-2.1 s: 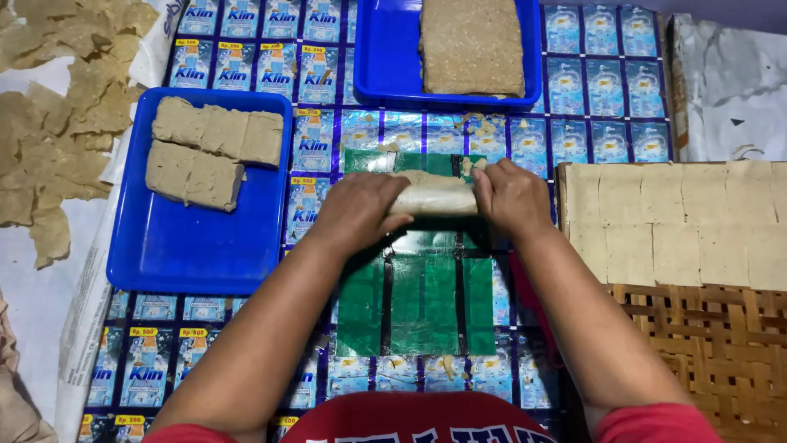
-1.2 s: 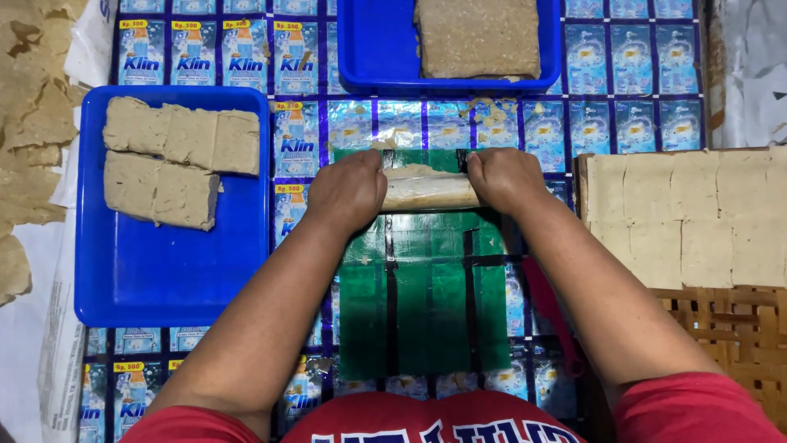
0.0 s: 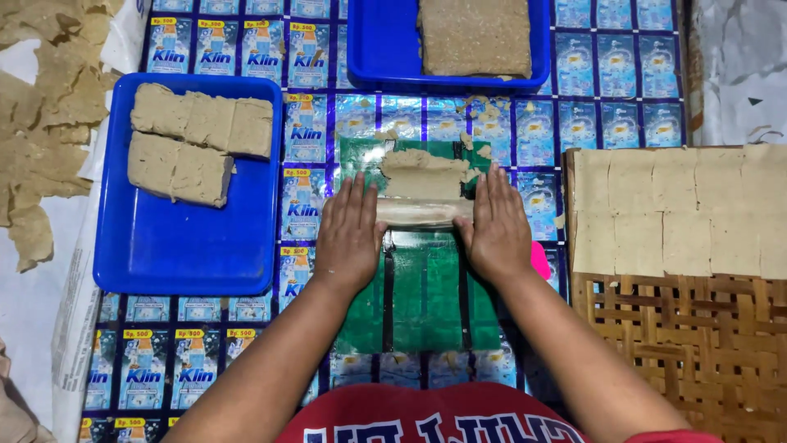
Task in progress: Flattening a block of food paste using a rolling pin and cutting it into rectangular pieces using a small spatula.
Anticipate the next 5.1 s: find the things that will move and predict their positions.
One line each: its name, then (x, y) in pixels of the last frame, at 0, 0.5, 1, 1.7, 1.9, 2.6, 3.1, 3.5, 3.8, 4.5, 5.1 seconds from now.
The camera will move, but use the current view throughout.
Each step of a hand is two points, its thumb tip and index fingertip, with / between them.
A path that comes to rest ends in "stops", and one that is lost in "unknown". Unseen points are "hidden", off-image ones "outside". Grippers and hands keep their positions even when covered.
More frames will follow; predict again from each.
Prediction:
plastic-wrapped wooden rolling pin: (418, 213) (421, 176) (416, 206) (411, 200) (413, 196) (408, 230) (416, 183) (421, 180) (414, 201) (411, 229) (416, 181)
left hand: (381, 222)/(369, 186) (382, 148)/(372, 112) (382, 210)/(374, 175) (381, 195)/(370, 160) (384, 178)/(373, 146) (381, 260)/(371, 219) (384, 160)/(374, 126) (384, 153)/(371, 118) (384, 197)/(375, 161) (381, 262)/(372, 223) (387, 150)/(375, 117)
right hand: (458, 218)/(485, 175) (459, 146)/(473, 105) (450, 204)/(476, 160) (446, 191)/(473, 154) (448, 178)/(472, 143) (452, 251)/(476, 206) (454, 157)/(474, 121) (454, 147)/(473, 105) (452, 188)/(474, 146) (448, 252)/(479, 205) (450, 147)/(468, 112)

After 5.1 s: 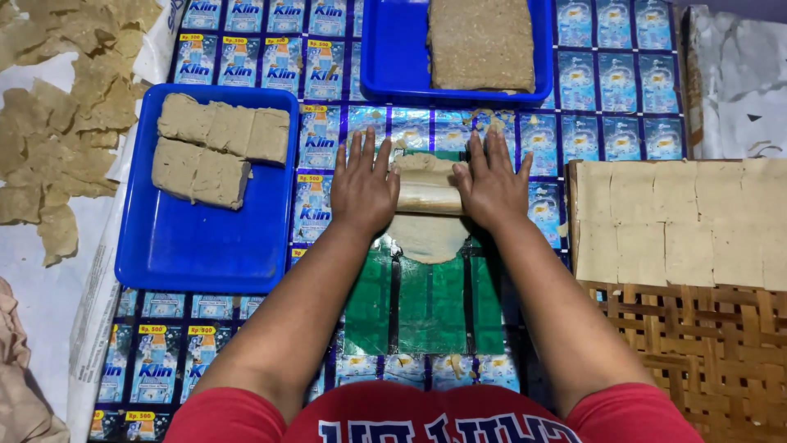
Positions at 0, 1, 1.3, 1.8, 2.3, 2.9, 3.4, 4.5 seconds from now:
plastic-wrapped wooden rolling pin: (424, 198) (420, 245) (423, 246) (420, 250) (422, 229) (345, 208) stops
small pink spatula: (547, 290) (547, 290) (547, 290) (547, 290) (532, 277) (547, 273) (530, 290) (471, 273)
left hand: (397, 168)/(386, 136) (389, 276)/(385, 237) (391, 276)/(387, 237) (393, 284)/(386, 243) (386, 252)/(374, 220) (354, 275)/(325, 242) stops
right hand: (457, 166)/(475, 132) (455, 266)/(482, 223) (455, 270)/(486, 225) (451, 280)/(482, 234) (512, 272)/(532, 250) (538, 292)/(551, 285) (549, 287)/(556, 277) (465, 275)/(479, 273)

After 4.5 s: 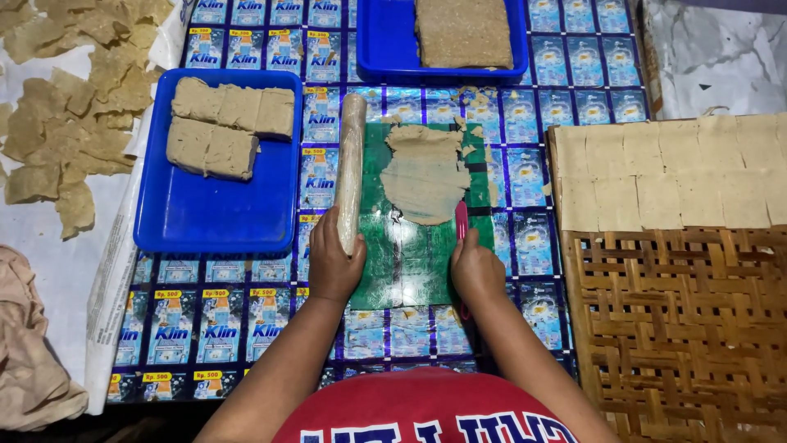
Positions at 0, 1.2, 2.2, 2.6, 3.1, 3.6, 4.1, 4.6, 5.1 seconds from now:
small pink spatula: (464, 249) (422, 234) (408, 211) (411, 229) (514, 206) (522, 165) (492, 161) (444, 159) (514, 195)
right hand: (459, 242)/(470, 241) (419, 226)/(432, 222) (407, 201)/(417, 200) (408, 218)/(419, 217) (507, 207)/(498, 197) (507, 167)/(502, 167) (469, 171)/(471, 167) (423, 170)/(427, 166) (496, 199)/(493, 198)

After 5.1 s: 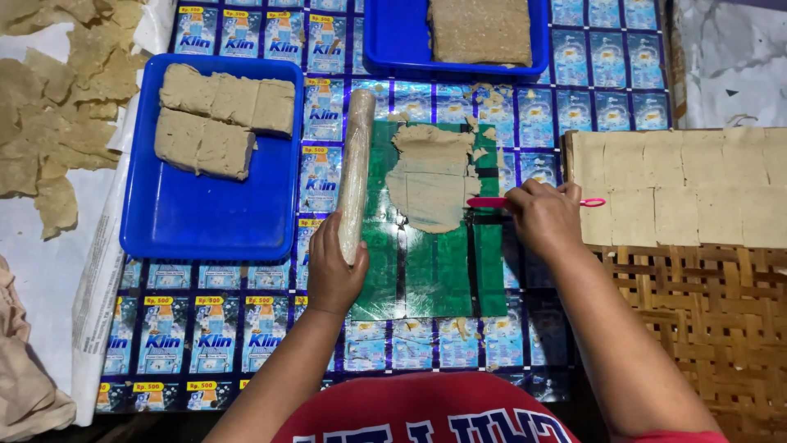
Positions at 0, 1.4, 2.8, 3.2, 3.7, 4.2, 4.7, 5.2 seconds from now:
small pink spatula: (531, 203) (491, 259) (514, 226) (500, 219) (520, 254) (521, 219) (607, 242) (607, 242)
thin rectangular piece of paste: (435, 197) (435, 197) (435, 197) (435, 197) (435, 197) (441, 189) (429, 176) (550, 242)
left hand: (362, 244)/(336, 211) (360, 245)/(334, 211) (360, 245)/(335, 213) (360, 243)/(338, 210) (439, 249)/(415, 203) (440, 196)/(441, 184) (419, 169)/(420, 159) (533, 225)/(541, 221)
right hand: (513, 207)/(509, 205) (481, 243)/(492, 254) (510, 218)/(512, 209) (493, 219)/(501, 218) (514, 260)/(493, 238) (509, 222)/(492, 208) (484, 215)/(469, 206) (568, 255)/(561, 241)

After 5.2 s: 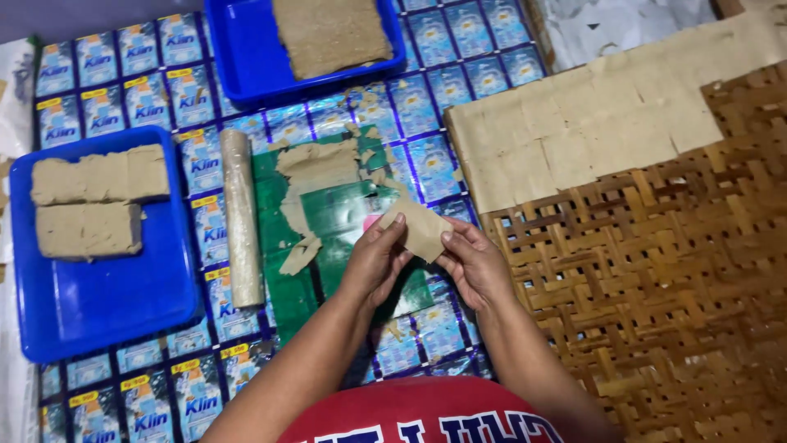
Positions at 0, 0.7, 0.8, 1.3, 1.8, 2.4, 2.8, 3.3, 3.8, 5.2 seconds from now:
small pink spatula: (374, 224) (374, 224) (374, 224) (374, 224) (374, 224) (374, 224) (421, 226) (351, 256) (359, 198) (353, 145)
thin rectangular piece of paste: (419, 229) (747, 113) (768, 68) (748, 93) (750, 98) (777, 95) (777, 95) hidden hidden hidden
left hand: (400, 218)/(413, 210) (493, 258)/(492, 230) (494, 258)/(493, 229) (499, 255)/(497, 228) (498, 258)/(496, 230) (487, 246)/(484, 217) (347, 251)/(340, 229) (280, 258)/(260, 239) (275, 259)/(255, 238) (300, 176)/(299, 151)
right hand: (449, 234)/(443, 222) (773, 107)/(771, 98) outside outside/(781, 96) outside/(782, 101) (643, 138)/(639, 125) (428, 242)/(415, 225) (356, 264)/(339, 252) (358, 196)/(359, 189) (373, 157)/(346, 148)

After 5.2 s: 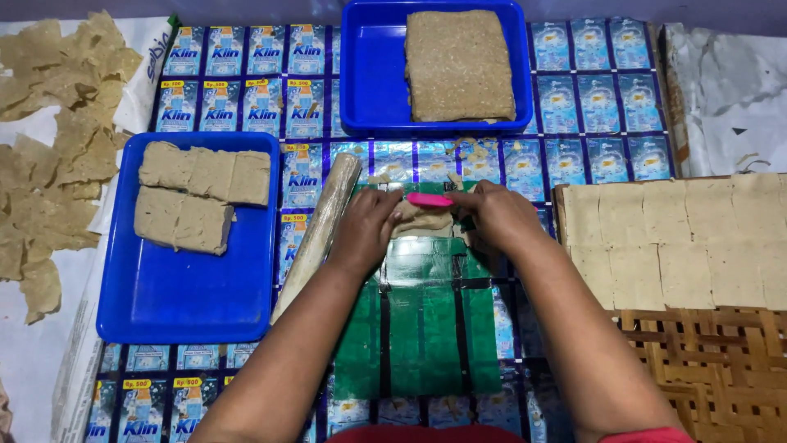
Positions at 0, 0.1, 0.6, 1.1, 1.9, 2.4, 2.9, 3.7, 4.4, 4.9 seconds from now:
plastic-wrapped wooden rolling pin: (316, 237) (316, 237) (316, 237) (316, 237) (319, 224) (372, 244) (414, 213) (413, 221) (409, 232) (408, 237)
small pink spatula: (457, 202) (460, 216) (428, 250) (452, 238) (481, 329) (435, 336) stops
beige lump of food paste: (423, 219) (419, 226) (416, 221) (412, 219) (407, 221) (407, 221) (414, 227) (418, 235) (410, 215) (409, 223)
left hand: (394, 217)/(402, 193) (400, 232)/(408, 209) (408, 254)/(390, 211) (414, 242)/(403, 201) (323, 264)/(293, 228) (350, 277)/(357, 232) (394, 205)/(375, 198) (371, 199)/(367, 176) (375, 234)/(362, 204) (370, 220)/(361, 194)
right hand: (473, 217)/(447, 200) (462, 230)/(442, 212) (430, 270)/(419, 235) (453, 259)/(441, 222) (482, 335)/(479, 305) (438, 273)/(453, 272) (450, 179)/(460, 190) (458, 191)/(455, 169) (443, 223)/(461, 186) (444, 216)/(457, 182)

